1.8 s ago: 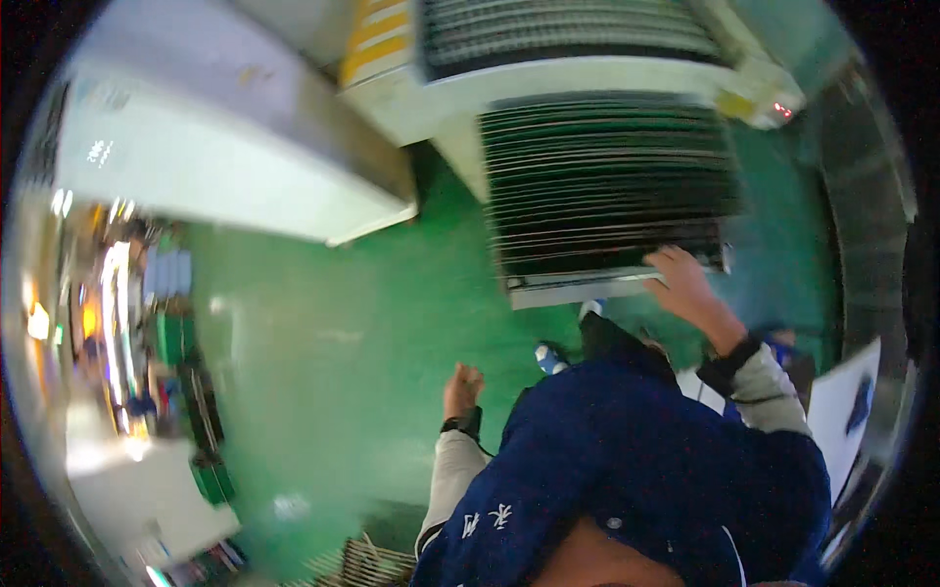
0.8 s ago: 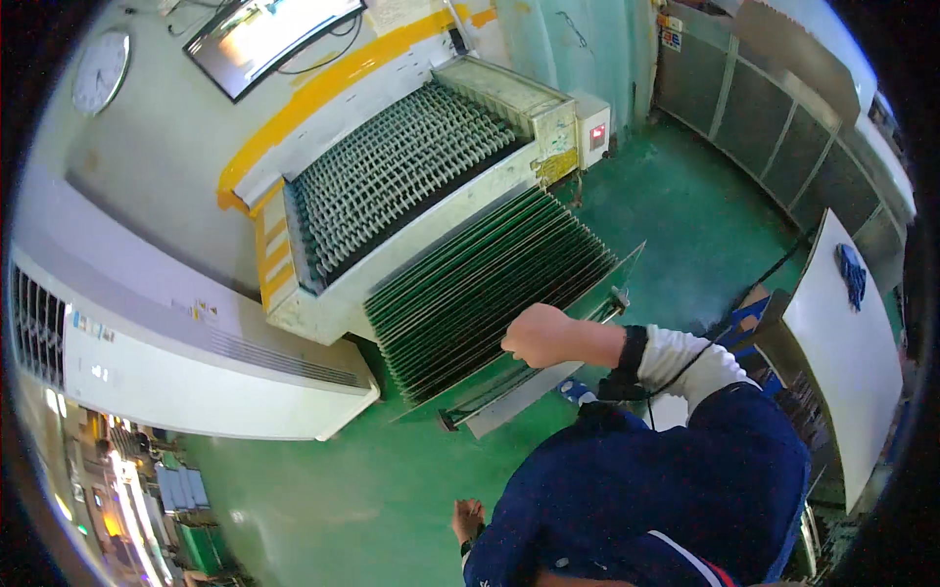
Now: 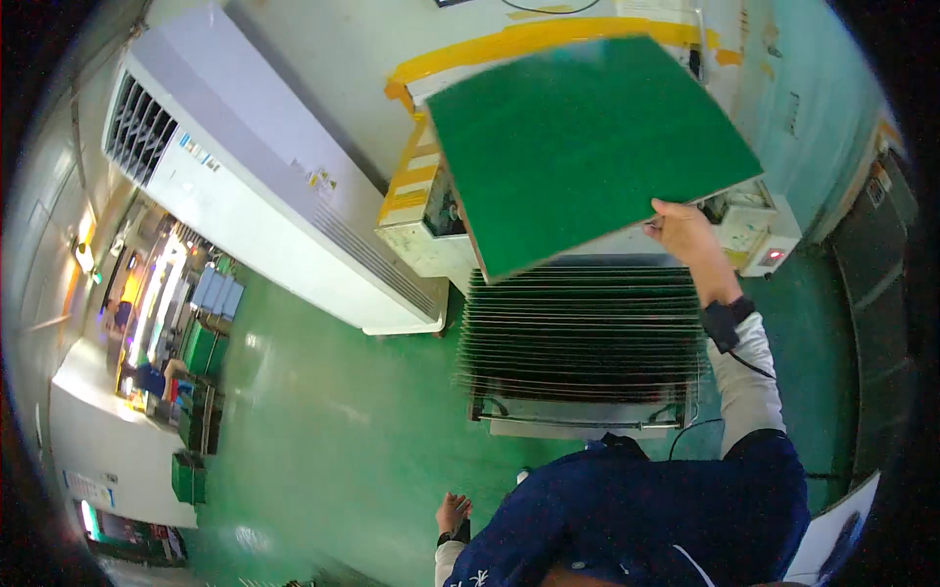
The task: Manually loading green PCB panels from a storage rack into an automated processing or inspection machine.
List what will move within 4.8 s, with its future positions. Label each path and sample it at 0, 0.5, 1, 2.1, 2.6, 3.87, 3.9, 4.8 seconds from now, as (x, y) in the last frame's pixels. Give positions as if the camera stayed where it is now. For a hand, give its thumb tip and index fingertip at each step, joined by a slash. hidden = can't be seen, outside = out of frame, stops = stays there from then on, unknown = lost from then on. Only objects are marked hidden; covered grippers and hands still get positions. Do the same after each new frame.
green PCB panel: (587, 150) (572, 150) (566, 135) (566, 110) stops
green PCB panel: hidden hidden hidden (548, 413) (548, 413) (520, 427) (520, 426) (550, 397)
left hand: (445, 495)/(457, 495) (458, 529)/(469, 528) (462, 526)/(473, 526) (456, 511)/(461, 511) (444, 514)/(453, 514) (427, 517)/(437, 517) (426, 518)/(436, 519) (426, 525)/(435, 524)
right hand: (661, 199)/(656, 196) (593, 179)/(589, 194) (560, 187)/(560, 167) (575, 367)/(581, 357) (572, 442)/(560, 404) (565, 419)/(566, 402) (564, 414)/(566, 399) (581, 384)/(590, 371)

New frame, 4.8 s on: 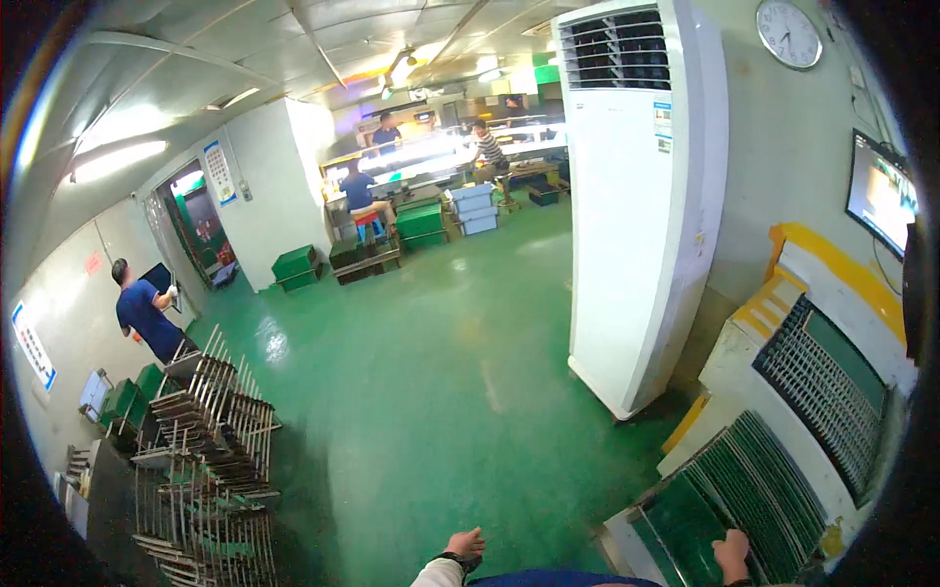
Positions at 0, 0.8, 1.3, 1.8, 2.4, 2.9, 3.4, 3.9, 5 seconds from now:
green PCB panel: (690, 536) (708, 532) (837, 413) (845, 430) (842, 414) (843, 404) (834, 384) stops
left hand: (476, 528)/(478, 534) (500, 546)/(501, 552) (538, 539)/(538, 544) (528, 541)/(528, 543) (515, 547)/(514, 547) (510, 555)/(513, 557) (525, 554)/(526, 558) (523, 544)/(521, 549) (509, 526)/(509, 533)
right hand: (714, 544)/(726, 540) (751, 541)/(763, 529) unknown

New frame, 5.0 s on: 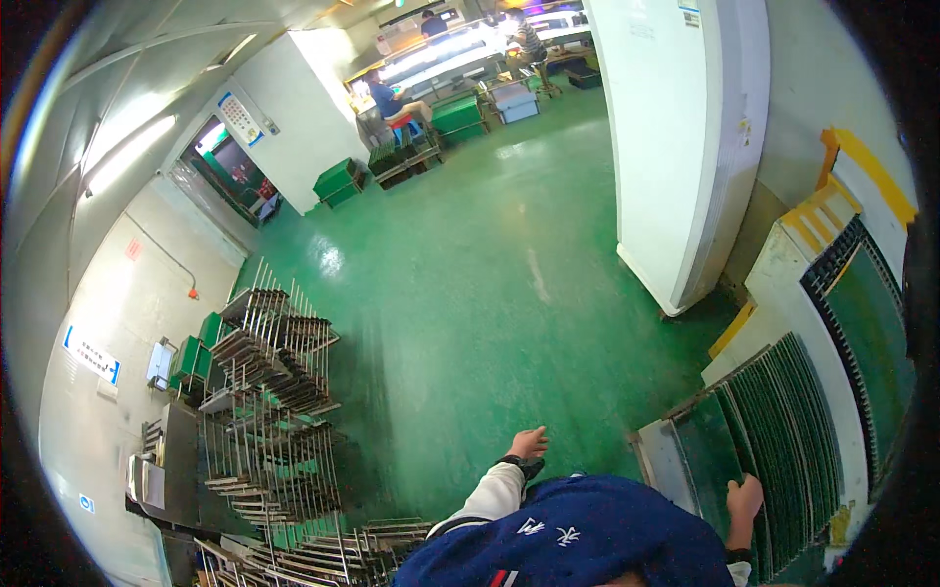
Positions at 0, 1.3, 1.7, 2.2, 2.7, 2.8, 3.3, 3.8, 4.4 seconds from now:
green PCB panel: (712, 470) (712, 473) (711, 472) (742, 466) (844, 411) (864, 392) (855, 397) (845, 395) (849, 416)
left hand: (543, 427)/(544, 433) (531, 462)/(532, 468) (534, 469)/(537, 473) (534, 461)/(536, 465) (574, 428)/(575, 433) (579, 423)/(580, 428) (556, 432)/(556, 436) (556, 436)/(557, 442) (578, 431)/(577, 438)
right hand: (733, 486)/(747, 479) (729, 486)/(739, 485) (725, 489)/(734, 488) (763, 493)/(773, 488) unknown

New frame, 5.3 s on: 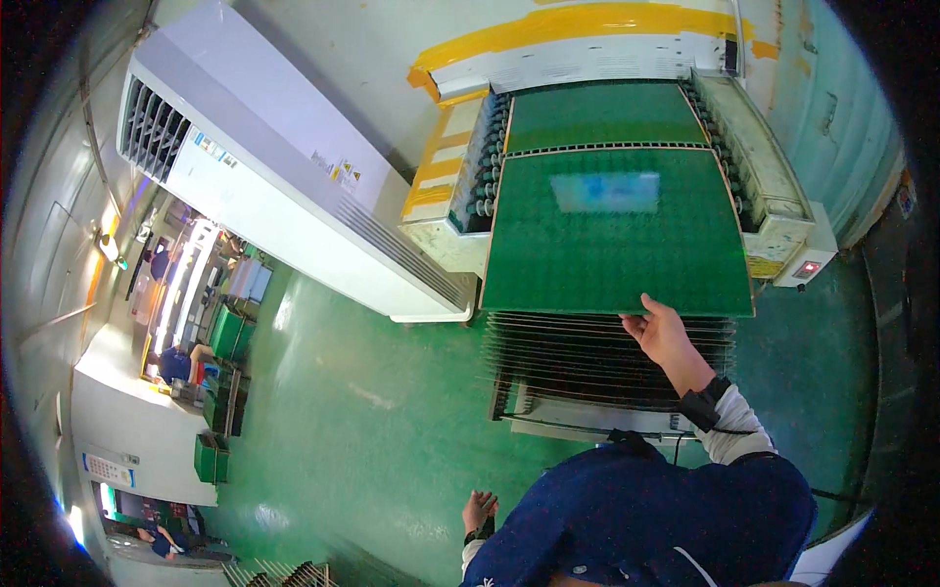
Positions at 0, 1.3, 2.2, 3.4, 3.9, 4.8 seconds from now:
green PCB panel: (617, 230) (623, 207) (620, 203) (591, 205) (595, 202) (452, 301)
left hand: (471, 494)/(481, 494) (472, 493)/(483, 493) (476, 500)/(486, 500) (491, 506)/(498, 506) (490, 500)/(495, 501) (482, 489)/(490, 489)
right hand: (647, 294)/(639, 300) (645, 277)/(634, 283) (644, 266)/(640, 272) (644, 238)/(639, 244) (644, 224)/(639, 232) (576, 423)/(568, 407)

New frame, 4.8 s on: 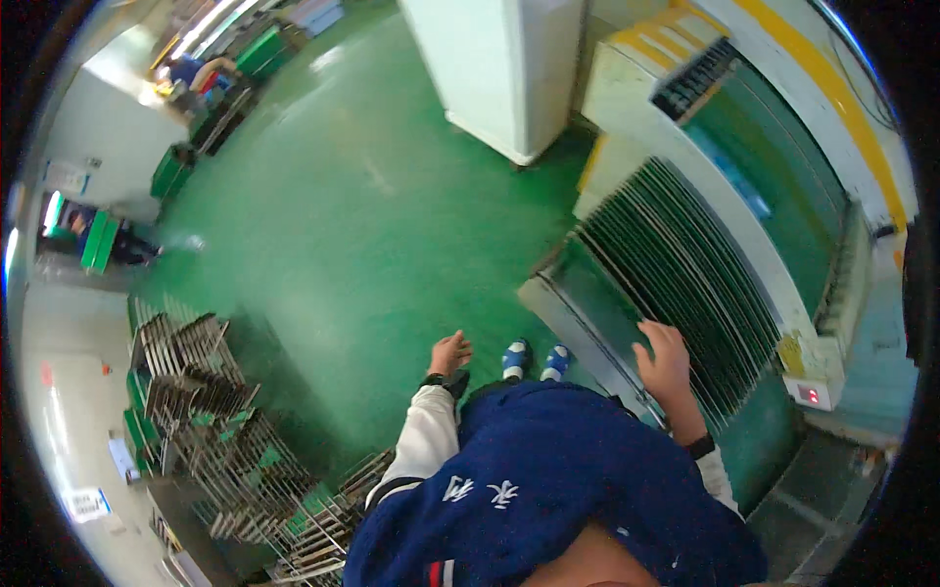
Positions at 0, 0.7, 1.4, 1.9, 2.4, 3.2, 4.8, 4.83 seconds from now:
left hand: (459, 332)/(463, 336) (438, 323)/(443, 327) (430, 326)/(436, 330) (433, 328)/(439, 332) (433, 331)/(439, 335) (445, 325)/(450, 330) stops
right hand: (643, 347)/(648, 327) (639, 344)/(648, 322) (658, 336)/(668, 327) (661, 336)/(673, 324) (655, 339)/(668, 327) stops

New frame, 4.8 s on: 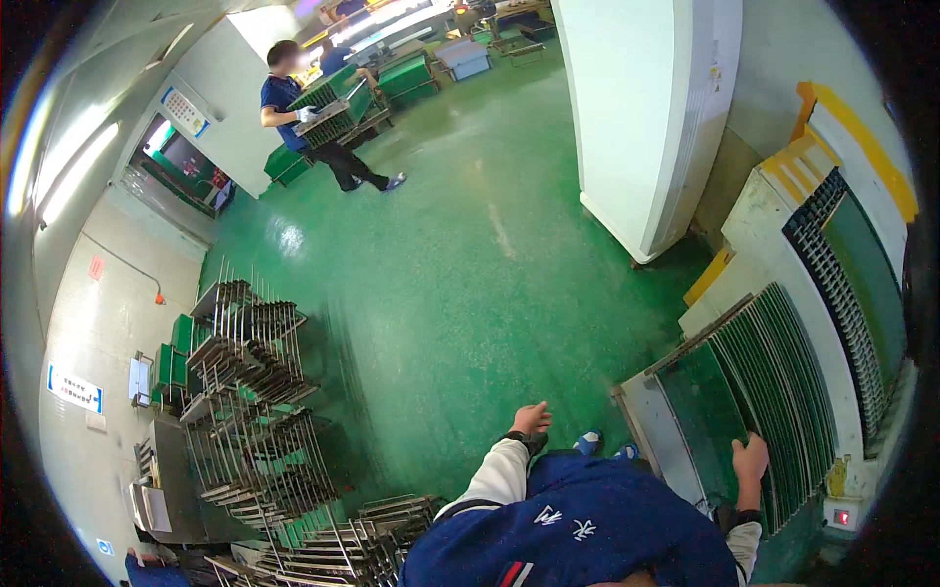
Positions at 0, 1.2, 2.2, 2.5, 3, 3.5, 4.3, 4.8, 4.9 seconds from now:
green PCB panel: (709, 421) (704, 421) (705, 422) (705, 423) (706, 423) (705, 423) (819, 392) (847, 349) (845, 340)
left hand: (544, 402)/(546, 409) (541, 404)/(544, 410) (540, 409)/(541, 414) (540, 409)/(541, 415) (543, 408)/(544, 414) (543, 409)/(543, 415) (557, 409)/(557, 414) (565, 404)/(567, 411) (561, 401)/(565, 408)
right hand: (738, 446)/(751, 437) (736, 442)/(750, 430) (735, 444)/(747, 432) (736, 443)/(748, 432) (737, 441)/(749, 431) (734, 443)/(747, 431) (857, 460)/(859, 450) (846, 426)/(848, 415) (844, 415)/(844, 407)

